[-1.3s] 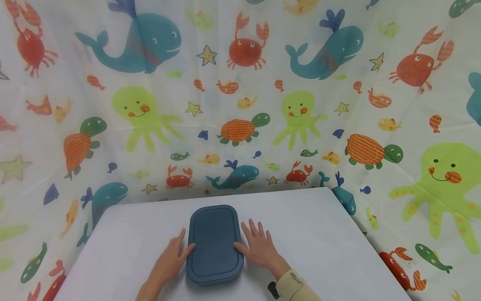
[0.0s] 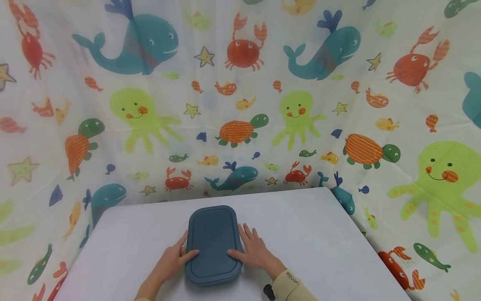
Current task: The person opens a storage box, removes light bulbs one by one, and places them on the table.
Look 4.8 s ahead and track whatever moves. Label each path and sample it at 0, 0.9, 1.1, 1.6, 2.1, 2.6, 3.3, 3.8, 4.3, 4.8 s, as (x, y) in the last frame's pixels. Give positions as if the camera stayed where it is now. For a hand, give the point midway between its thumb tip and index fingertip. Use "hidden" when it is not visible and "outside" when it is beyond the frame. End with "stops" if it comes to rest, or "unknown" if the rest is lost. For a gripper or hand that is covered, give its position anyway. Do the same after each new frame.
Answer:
dark blue box lid: (213, 243) (203, 243) (198, 243) (185, 248) (175, 252) (166, 258) (159, 263) (156, 267) (155, 268) (159, 271)
left hand: (188, 242) (177, 243) (172, 244) (160, 248) (151, 254) (141, 262) (135, 269) (131, 274) (131, 276) (130, 279)
right hand: (230, 239) (219, 238) (215, 238) (204, 243) unknown

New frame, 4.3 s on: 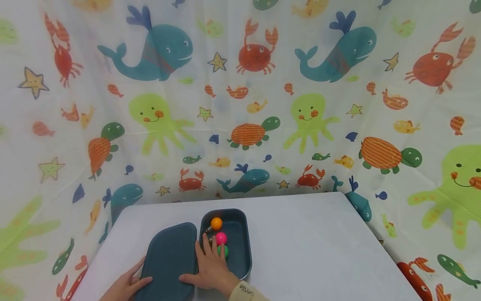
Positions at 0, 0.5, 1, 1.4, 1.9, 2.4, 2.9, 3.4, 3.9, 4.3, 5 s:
left hand: (145, 271) (144, 274) (145, 272) (146, 270) (153, 261) (179, 246) (196, 242) (201, 242) stops

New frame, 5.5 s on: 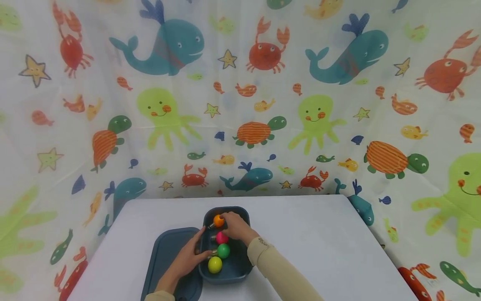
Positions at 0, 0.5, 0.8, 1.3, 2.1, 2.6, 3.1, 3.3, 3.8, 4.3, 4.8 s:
pink light bulb: (221, 237) (220, 238) (220, 237) (221, 236) (237, 210) (260, 211) (266, 221) stops
right hand: (216, 227) (215, 235) (215, 238) (216, 237) (231, 213) (256, 213) (263, 221) (262, 222) (262, 222) (262, 222) (256, 215)

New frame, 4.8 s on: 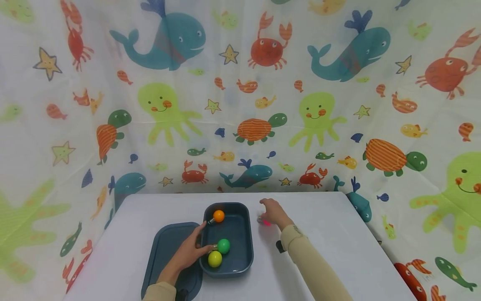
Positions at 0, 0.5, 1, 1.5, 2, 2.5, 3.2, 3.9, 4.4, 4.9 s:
orange light bulb: (218, 216) (218, 216) (218, 216) (218, 216) (218, 217) (217, 218) (225, 224) (225, 210) (245, 198) (258, 209)
right hand: (256, 211) (240, 205) (224, 211) (217, 215) (214, 219) (212, 220) (220, 227) (220, 212) (240, 201) (253, 214)

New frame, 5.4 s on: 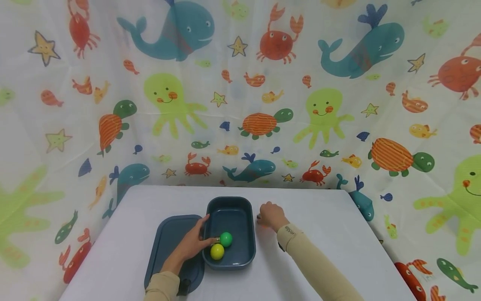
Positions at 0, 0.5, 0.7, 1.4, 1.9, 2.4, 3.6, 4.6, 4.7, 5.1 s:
orange light bulb: (261, 217) (261, 222) (261, 222) (262, 227) stops
green light bulb: (225, 239) (225, 239) (225, 239) (225, 239) (225, 239) (224, 238) (228, 232) (269, 228) (270, 230) (267, 242)
right hand: (257, 221) (259, 223) (260, 223) (249, 209) (233, 218) (219, 238) (223, 236) (264, 230) (265, 235) (262, 245)

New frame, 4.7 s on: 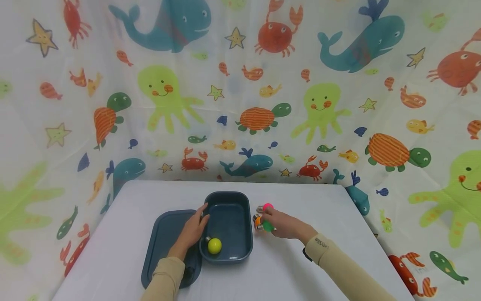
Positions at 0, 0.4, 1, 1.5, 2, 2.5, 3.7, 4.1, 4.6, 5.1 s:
green light bulb: (267, 226) (265, 237) stops
right hand: (262, 230) (259, 241) (260, 240) (260, 238) (255, 224) (239, 223) (212, 243) (211, 244) (210, 246) (209, 247)

